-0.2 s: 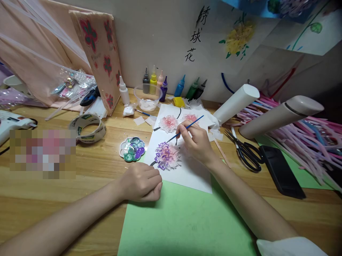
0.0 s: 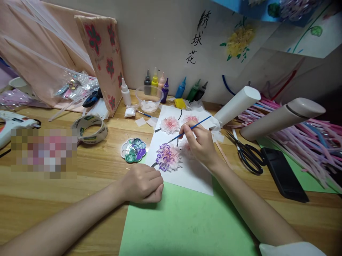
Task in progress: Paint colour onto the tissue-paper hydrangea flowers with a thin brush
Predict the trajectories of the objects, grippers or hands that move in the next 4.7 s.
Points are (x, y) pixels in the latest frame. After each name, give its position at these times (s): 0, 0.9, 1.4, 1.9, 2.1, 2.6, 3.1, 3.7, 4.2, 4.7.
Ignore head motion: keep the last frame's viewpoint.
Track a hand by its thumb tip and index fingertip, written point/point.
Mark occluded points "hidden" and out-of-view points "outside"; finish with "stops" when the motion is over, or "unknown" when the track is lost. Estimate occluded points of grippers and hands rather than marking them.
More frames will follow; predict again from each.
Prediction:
thin blue paintbrush: (189, 129) (164, 150) (168, 150) (188, 129) (187, 129) (189, 128) (180, 113) (171, 117) (175, 112) (155, 135)
right hand: (183, 126)/(181, 138) (159, 150)/(155, 154) (163, 149)/(157, 153) (183, 125)/(180, 136) (185, 124)/(180, 134) (185, 123)/(180, 133) (175, 109)/(176, 121) (166, 116)/(169, 126) (167, 115)/(166, 125) (149, 135)/(147, 142)

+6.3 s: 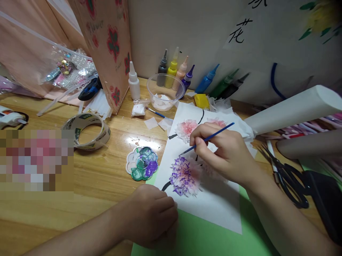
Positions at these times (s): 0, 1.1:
thin blue paintbrush: (207, 139) (225, 133)
right hand: (199, 140)/(197, 149) (200, 135)/(191, 143)

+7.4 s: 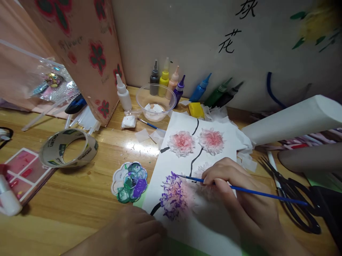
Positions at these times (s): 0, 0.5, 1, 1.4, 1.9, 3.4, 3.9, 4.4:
thin blue paintbrush: (240, 189) hidden hidden (172, 215) (160, 221) (243, 234) (249, 243) (248, 247)
left hand: (163, 246)/(163, 251) (158, 248)/(155, 251) outside/(156, 253) outside outside outside outside outside

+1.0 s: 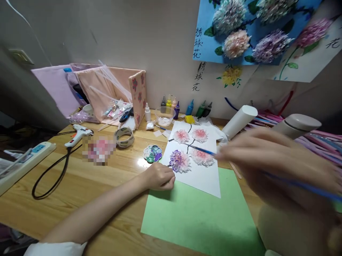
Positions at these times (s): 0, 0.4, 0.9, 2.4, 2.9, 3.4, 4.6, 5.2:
thin blue paintbrush: (262, 172) (174, 141) (170, 146) (208, 160) (209, 162) (209, 163) (211, 164) (176, 159)
right hand: (212, 159)/(200, 160) (167, 142)/(168, 150) (166, 144)/(168, 152) (206, 158)/(200, 162) (206, 160)/(200, 163) (206, 162)/(200, 165) (206, 161)/(200, 162) (174, 159)/(170, 161)

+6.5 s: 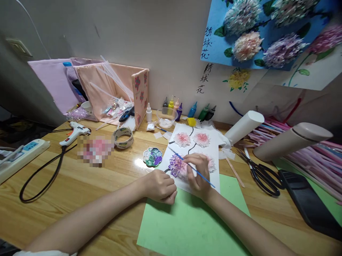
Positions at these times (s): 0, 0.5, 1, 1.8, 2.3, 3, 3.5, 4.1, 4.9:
thin blue paintbrush: (191, 167) (219, 172) (218, 172) (214, 176) (216, 174) (216, 177) (214, 174) (215, 178) (173, 157)
left hand: (173, 189)/(167, 192) (173, 181)/(170, 187) (173, 182)/(171, 187) (173, 182)/(170, 188) (174, 182)/(170, 188) (173, 182)/(170, 187) (172, 182)/(170, 188) (172, 186)/(169, 190) (174, 191)/(169, 193)
right hand: (189, 166)/(184, 163) (215, 170)/(210, 172) (214, 171)/(209, 172) (211, 175)/(206, 175) (212, 174)/(207, 174) (211, 176)/(206, 175) (212, 173)/(206, 174) (213, 176)/(206, 175) (171, 157)/(168, 161)

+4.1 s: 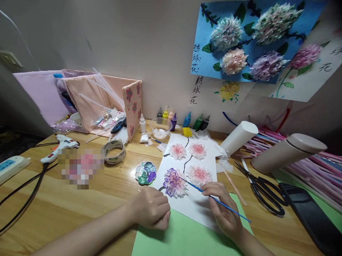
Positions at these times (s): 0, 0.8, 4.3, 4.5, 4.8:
thin blue paintbrush: (214, 198) (167, 176) (212, 190) (213, 192) (216, 192)
left hand: (166, 209)/(163, 215) (169, 216)/(164, 218) unknown
right hand: (212, 197)/(204, 195) (165, 175)/(161, 180) (210, 189)/(203, 189) (211, 190)/(203, 189) (213, 190)/(205, 190)

